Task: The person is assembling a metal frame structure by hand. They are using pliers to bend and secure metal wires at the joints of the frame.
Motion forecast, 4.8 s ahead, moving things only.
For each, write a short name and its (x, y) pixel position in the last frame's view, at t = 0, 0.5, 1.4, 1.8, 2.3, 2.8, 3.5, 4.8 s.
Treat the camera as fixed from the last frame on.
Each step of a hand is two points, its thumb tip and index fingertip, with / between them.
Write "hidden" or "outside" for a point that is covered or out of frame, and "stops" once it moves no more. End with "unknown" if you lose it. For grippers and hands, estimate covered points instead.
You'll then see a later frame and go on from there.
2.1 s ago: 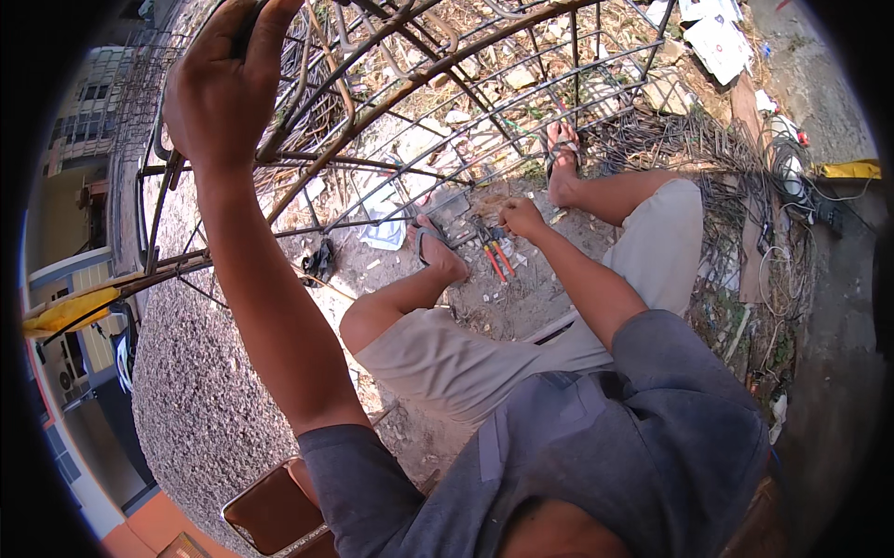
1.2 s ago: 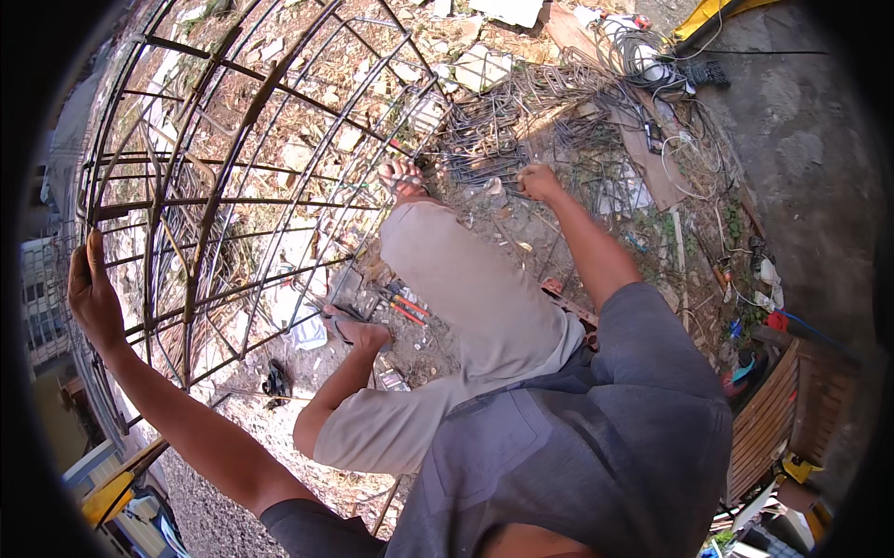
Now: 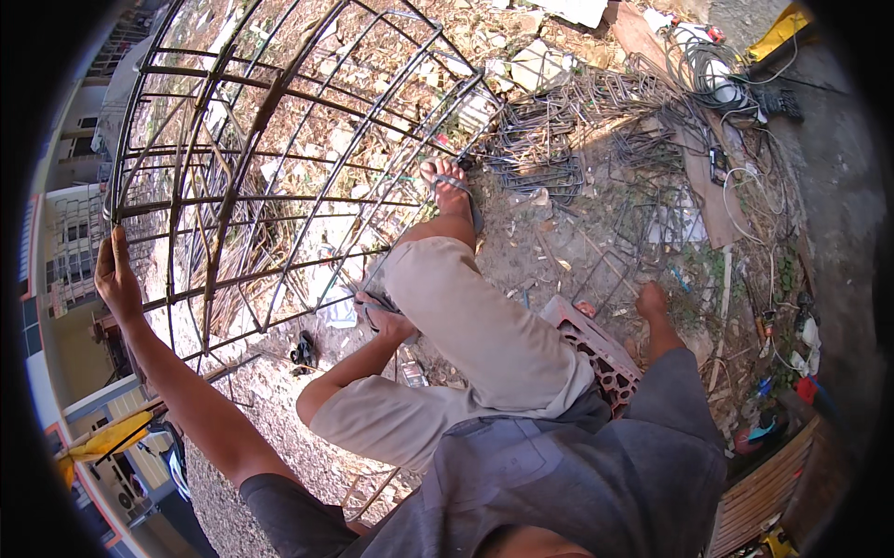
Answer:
left hand: (117, 237)/(120, 228) (119, 236)/(122, 228) (133, 229)/(137, 238) (134, 242)/(134, 247) (122, 234)/(123, 232) (128, 246)/(130, 248) (121, 250)/(123, 245) (125, 247)/(130, 248)
right hand: (641, 298)/(644, 292) (662, 294)/(670, 263) (581, 183)/(581, 168) (491, 176)/(501, 153) (498, 191)/(497, 184) (494, 184)/(492, 172) (557, 226)/(559, 220) (552, 221)/(552, 216)

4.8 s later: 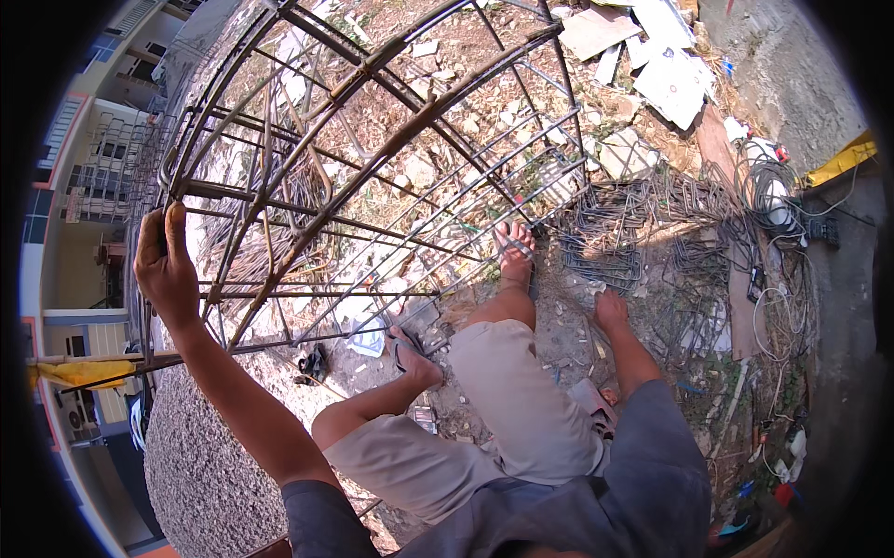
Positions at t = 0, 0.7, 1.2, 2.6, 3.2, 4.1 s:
thin metal tie wire: (592, 290) (748, 220) hidden (269, 275) (240, 259) (236, 262)
left hand: (172, 212)/(175, 213) (207, 205)/(196, 215) (213, 225)/(207, 238) (230, 270)/(222, 269) (231, 275)/(235, 250) (220, 277)/(230, 235)
right hand: (598, 306)/(599, 300) (751, 237)/(758, 233) unknown

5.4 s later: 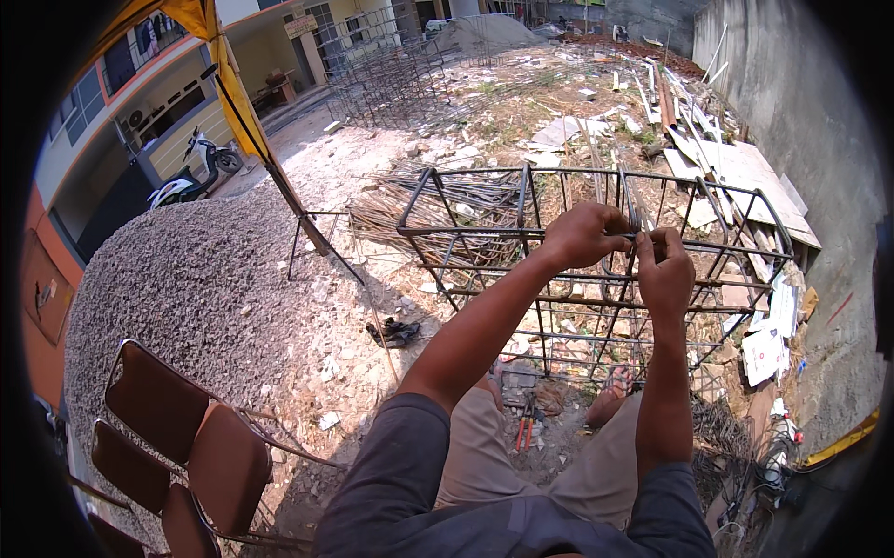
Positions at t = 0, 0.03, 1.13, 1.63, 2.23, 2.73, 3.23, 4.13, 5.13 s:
thin metal tie wire: (636, 236) (638, 235) (632, 257) (635, 254) (626, 230) (630, 234) (640, 247) (665, 290) (627, 239)
left hand: (630, 248)/(626, 233) (629, 248)/(626, 233) (624, 247)/(622, 228) (622, 248)/(617, 228) (620, 250)/(615, 235) (623, 248)/(617, 242) (626, 248)/(617, 239) (625, 250)/(614, 237) (618, 244)/(612, 223)
right hand: (642, 235)/(649, 239) (643, 229)/(649, 234) (646, 268)/(645, 260) (640, 268)/(638, 261) (634, 210)/(638, 212) (633, 210)/(652, 191) (660, 260)/(654, 250) (703, 330)/(699, 322) (629, 252)/(639, 245)

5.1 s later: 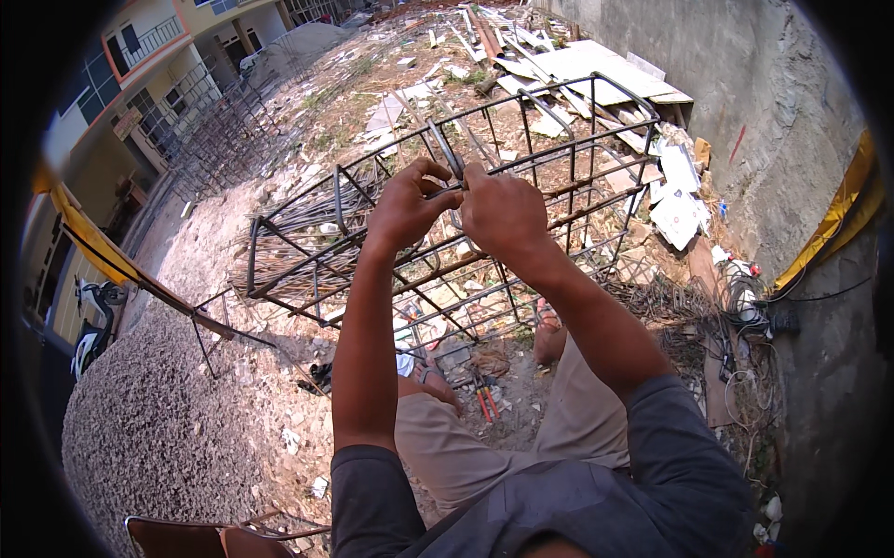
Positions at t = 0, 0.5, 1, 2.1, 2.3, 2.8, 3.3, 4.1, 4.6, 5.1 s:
thin metal tie wire: (462, 187) (479, 163) (469, 165) (479, 177) (477, 168) (481, 154) (477, 182) (453, 226) (454, 205) (459, 197)
right hand: (469, 199)/(477, 187) (488, 144)/(498, 132) (485, 158)/(483, 157) (494, 172)/(497, 171) (497, 163)/(495, 164) (504, 140)/(506, 142) (494, 176)/(498, 177) (447, 217)/(449, 215) (455, 210)/(462, 215) (453, 202)/(463, 198)

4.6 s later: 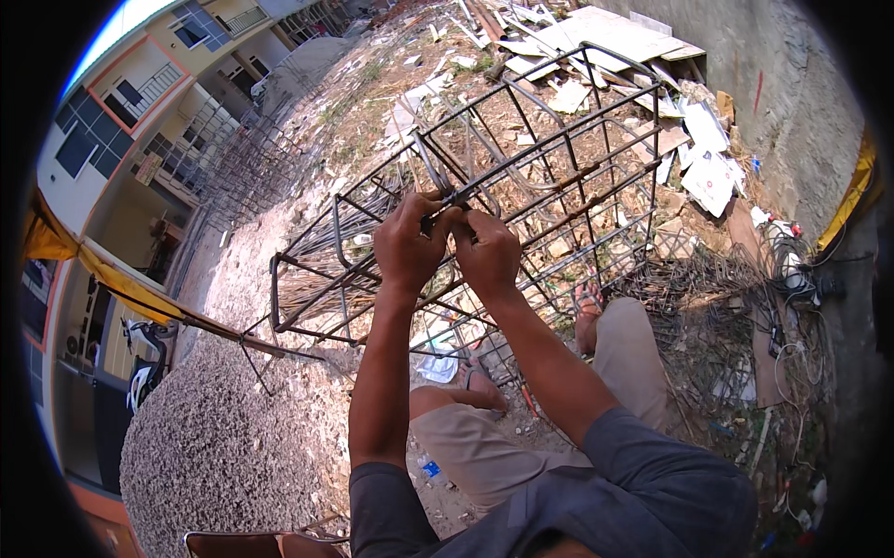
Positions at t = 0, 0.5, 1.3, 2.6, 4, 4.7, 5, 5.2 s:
thin metal tie wire: (454, 216) (460, 206) (483, 268) (466, 214) (469, 205) (463, 203) (472, 215) (486, 233)
left hand: (456, 213)/(434, 208) (459, 210)/(436, 207) (464, 211)/(442, 210) (456, 211)/(444, 214) (458, 206)/(456, 194) stops
right hand: (458, 220)/(466, 224) (457, 211)/(467, 204) (479, 207)/(472, 201) (468, 212)/(478, 222) (482, 206)/(482, 212) (471, 205)/(484, 207) (477, 200)/(476, 220) (478, 199)/(475, 212)

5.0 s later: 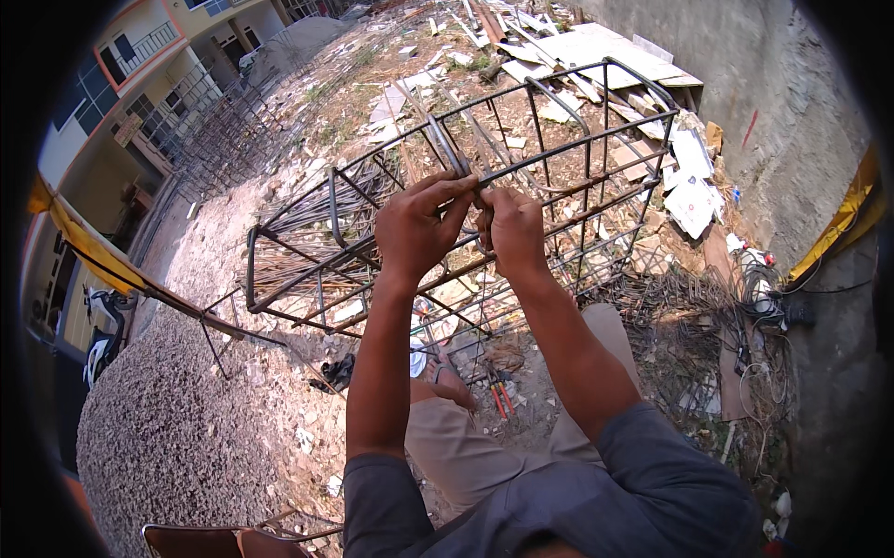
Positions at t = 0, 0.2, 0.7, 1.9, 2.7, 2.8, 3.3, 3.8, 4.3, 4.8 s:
orange-handled pliers: (499, 393) (499, 393) (499, 393) (494, 386) (511, 355) (517, 339) (557, 282) (542, 246) (525, 282) (541, 246)
thin metal tie wire: (482, 204) (494, 225) (478, 199) (476, 182) (486, 184) (470, 188) (487, 197) stops
left hand: (469, 194)/(469, 180) (470, 193)/(470, 179) (470, 191)/(468, 177) (454, 166)/(453, 146) (474, 182)/(474, 168) (462, 187)/(461, 173) (472, 196)/(478, 181) stops
right hand: (488, 190)/(484, 210) (488, 189)/(483, 202) (479, 204)/(491, 205) (490, 408)/(506, 398) (504, 363)/(509, 367) (510, 355)/(511, 357) (565, 321)/(555, 290) (576, 265)/(550, 220) (551, 276)/(530, 303) (558, 268)/(569, 237)

